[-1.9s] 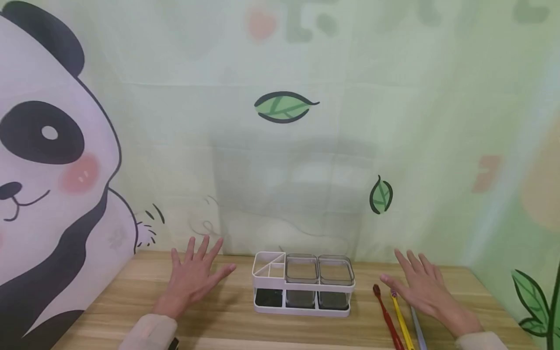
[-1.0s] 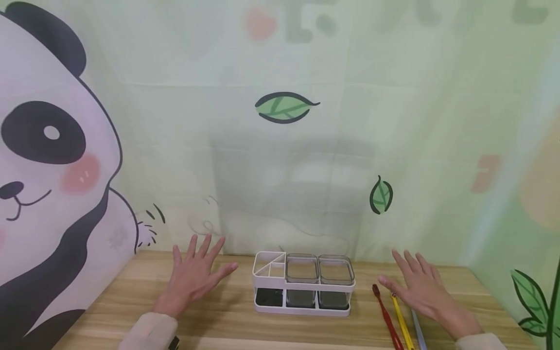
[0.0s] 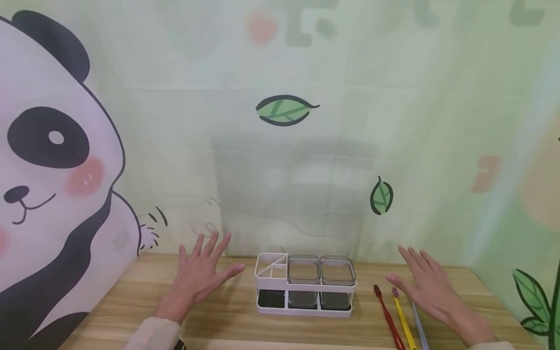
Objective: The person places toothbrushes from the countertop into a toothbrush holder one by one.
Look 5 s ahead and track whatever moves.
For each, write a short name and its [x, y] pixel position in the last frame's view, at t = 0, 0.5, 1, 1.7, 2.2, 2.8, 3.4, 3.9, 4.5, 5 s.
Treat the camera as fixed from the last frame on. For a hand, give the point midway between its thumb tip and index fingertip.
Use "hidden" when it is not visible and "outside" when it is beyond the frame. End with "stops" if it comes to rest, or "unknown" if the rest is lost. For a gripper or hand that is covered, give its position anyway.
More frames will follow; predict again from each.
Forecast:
light blue toothbrush: [419, 326] [419, 326] [419, 326] [419, 326] [419, 326] [419, 326] [420, 326] [421, 326] [424, 319] [421, 303]
left hand: [236, 242] [242, 239] [251, 238] [258, 248] [263, 253] stops
right hand: [382, 254] [390, 247] [397, 250] [396, 267] [399, 279] [401, 290] [400, 297] [400, 300] [400, 290] [398, 269]

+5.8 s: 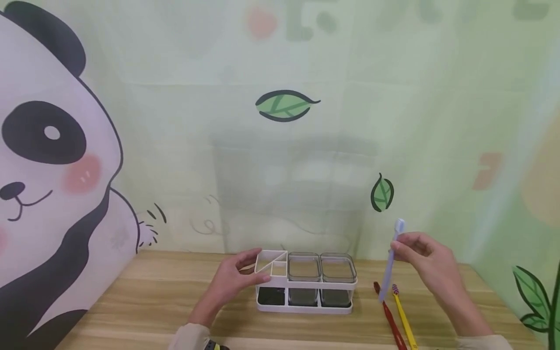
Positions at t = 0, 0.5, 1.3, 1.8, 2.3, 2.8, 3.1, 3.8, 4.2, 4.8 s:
light blue toothbrush: [391, 261] [359, 244] [319, 230] [298, 227] [284, 237] [281, 251] [280, 258] [279, 264] stops
right hand: [381, 237] [353, 225] [316, 213] [297, 211] [283, 220] [278, 233] [277, 238] [274, 244] stops

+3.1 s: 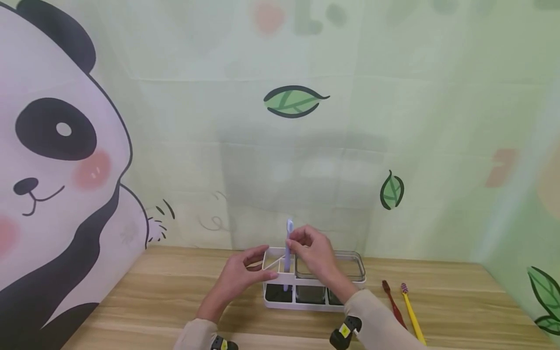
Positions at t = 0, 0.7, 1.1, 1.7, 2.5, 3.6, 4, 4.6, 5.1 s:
right hand: [284, 235] [282, 241] [280, 242] [278, 242] [292, 239] [339, 239] [357, 241] [379, 244] [388, 251]

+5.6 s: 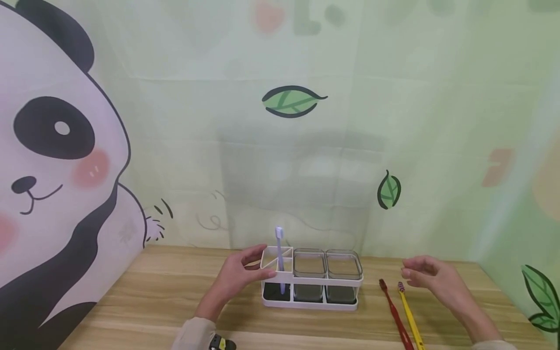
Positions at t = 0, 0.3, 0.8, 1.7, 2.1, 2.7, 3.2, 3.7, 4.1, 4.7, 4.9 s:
yellow toothbrush: [410, 317] [410, 317] [410, 317] [410, 317] [411, 317] [413, 317] [417, 314] [418, 305] [414, 291] [395, 262] [386, 255]
right hand: [390, 260] [392, 268] [396, 279] [392, 289] [392, 291] [391, 291] [394, 285] [395, 270] [394, 258] [382, 236] [376, 230]

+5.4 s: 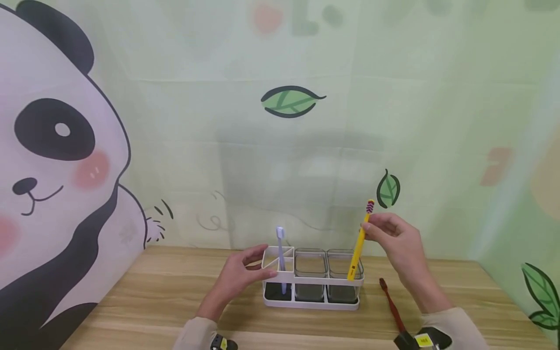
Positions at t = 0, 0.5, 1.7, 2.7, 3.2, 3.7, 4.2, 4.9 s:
yellow toothbrush: [361, 240] [332, 230] [296, 231] [290, 254] [290, 260] stops
right hand: [355, 218] [328, 211] [294, 212] [287, 232] [287, 239] stops

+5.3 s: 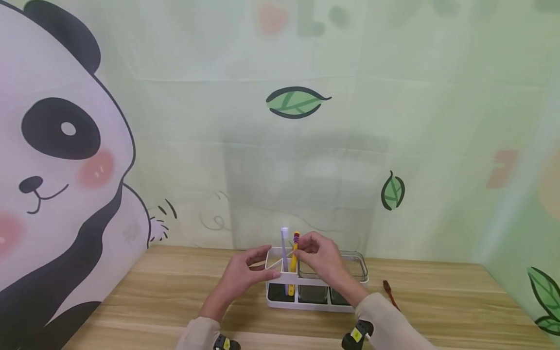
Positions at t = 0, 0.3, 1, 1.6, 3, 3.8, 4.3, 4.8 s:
red toothbrush: [393, 299] [393, 299] [393, 299] [393, 299] [393, 299] [393, 299] [409, 323] [411, 322]
right hand: [292, 244] [292, 244] [311, 237] [341, 236] [384, 263] [383, 284] [381, 288] [379, 289]

